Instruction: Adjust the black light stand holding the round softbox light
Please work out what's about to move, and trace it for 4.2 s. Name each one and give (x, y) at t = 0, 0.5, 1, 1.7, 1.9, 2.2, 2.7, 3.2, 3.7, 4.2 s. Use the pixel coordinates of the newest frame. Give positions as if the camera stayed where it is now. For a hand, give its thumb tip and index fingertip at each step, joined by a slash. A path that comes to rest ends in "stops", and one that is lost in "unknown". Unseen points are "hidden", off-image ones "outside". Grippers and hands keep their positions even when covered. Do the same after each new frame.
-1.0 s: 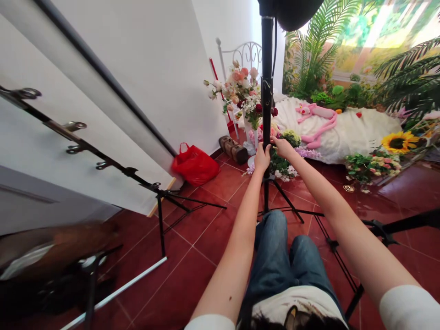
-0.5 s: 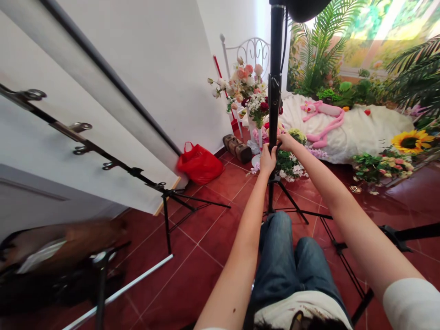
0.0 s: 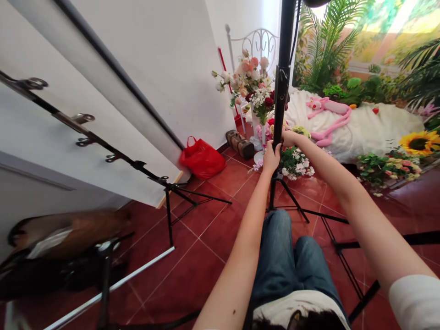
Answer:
black light stand with round lamp head: (278, 124) (278, 124) (278, 125) (278, 144) (277, 150) stops
black light stand with orange-spotted lamp head: (423, 238) (423, 238) (423, 238) (423, 238) (423, 238) (423, 238) outside outside outside outside
right hand: (278, 146)/(277, 142) (283, 136)/(285, 134) (284, 137)/(283, 140) (365, 220)/(358, 214) (405, 241)/(395, 233) outside outside outside outside outside

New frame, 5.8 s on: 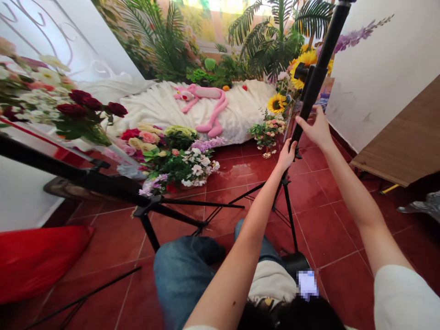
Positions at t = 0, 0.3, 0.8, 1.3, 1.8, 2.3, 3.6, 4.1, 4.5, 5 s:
black light stand with round lamp head: (96, 182) (96, 182) (96, 182) (96, 182) (96, 182) (96, 182) (96, 182) (29, 146) (24, 140) (46, 135)
black light stand with orange-spotted lamp head: (298, 130) (299, 130) (299, 131) (299, 130) (299, 132) (299, 132) (281, 154) (245, 184) stops
left hand: (297, 141)/(297, 140) (297, 142)/(297, 140) (297, 143)/(297, 139) (297, 142)/(297, 141) (295, 144)/(296, 143) (296, 143)/(296, 142) (67, 170)/(48, 178) (57, 148)/(60, 154) (61, 149)/(70, 160) (69, 154)/(75, 155)
right hand: (298, 122)/(304, 116) (295, 164)/(302, 161) (301, 149)/(297, 163) (299, 155)/(300, 161) (294, 155)/(301, 158) (294, 150)/(296, 164) (302, 152)/(298, 157) unknown

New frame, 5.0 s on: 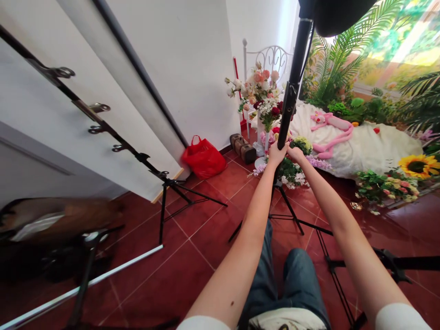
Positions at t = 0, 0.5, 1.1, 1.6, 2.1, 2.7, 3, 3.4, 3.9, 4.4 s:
black light stand with round lamp head: (284, 128) (283, 130) (284, 129) (283, 130) (281, 140) (280, 142) stops
left hand: (288, 143)/(287, 143) (288, 142)/(286, 144) (288, 142)/(286, 144) (288, 141)/(286, 144) (287, 155)/(280, 152) (285, 155)/(279, 154) stops
right hand: (285, 144)/(286, 156) (284, 147)/(285, 152) (292, 146)/(294, 147) unknown

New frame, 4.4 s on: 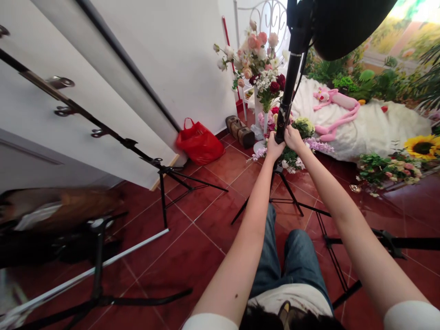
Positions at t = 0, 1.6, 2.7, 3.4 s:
black light stand with round lamp head: (281, 125) (281, 125) (278, 139) (278, 139)
black light stand with orange-spotted lamp head: (419, 243) (419, 243) (419, 243) outside
left hand: (287, 140)/(278, 137) (288, 140)/(280, 136) (337, 178)/(335, 181) outside
right hand: (282, 125)/(281, 128) (288, 119)/(285, 127) (425, 263)/(420, 257) outside

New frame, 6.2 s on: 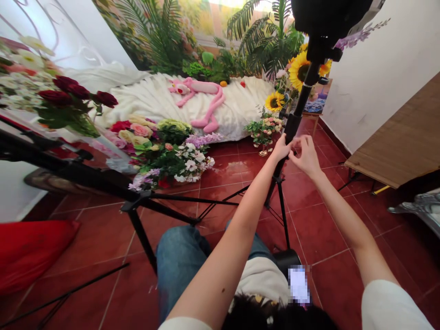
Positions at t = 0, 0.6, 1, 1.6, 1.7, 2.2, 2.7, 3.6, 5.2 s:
black light stand with round lamp head: (79, 173) (79, 173) (79, 173) (79, 173) (79, 173) (79, 173) (79, 173) hidden (56, 137)
black light stand with orange-spotted lamp head: (290, 133) (291, 132) (290, 133) (290, 133) (290, 133) (290, 134) (290, 134) (284, 147) (239, 175)
left hand: (298, 138)/(294, 137) (301, 138)/(293, 140) (300, 139)/(293, 140) (300, 138)/(294, 139) (300, 138)/(294, 139) (299, 138)/(293, 140) (269, 159)/(268, 154) unknown
right hand: (291, 151)/(291, 143) (289, 157)/(295, 160) unknown

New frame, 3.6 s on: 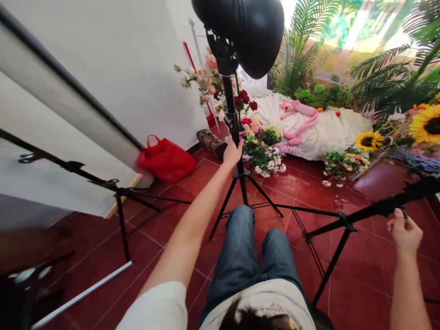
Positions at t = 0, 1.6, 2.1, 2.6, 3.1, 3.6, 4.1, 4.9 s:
black light stand with round lamp head: hidden (233, 125) (233, 126) (232, 121) (228, 117) (231, 118) stops
black light stand with orange-spotted lamp head: (395, 202) (347, 208) stops
right hand: (396, 211)/(394, 226) (246, 136)/(244, 140) (251, 134)/(250, 134) (225, 132)/(231, 136) (218, 95)/(223, 107) (232, 134)/(236, 123) (239, 140)/(240, 128) (240, 136)/(239, 132)

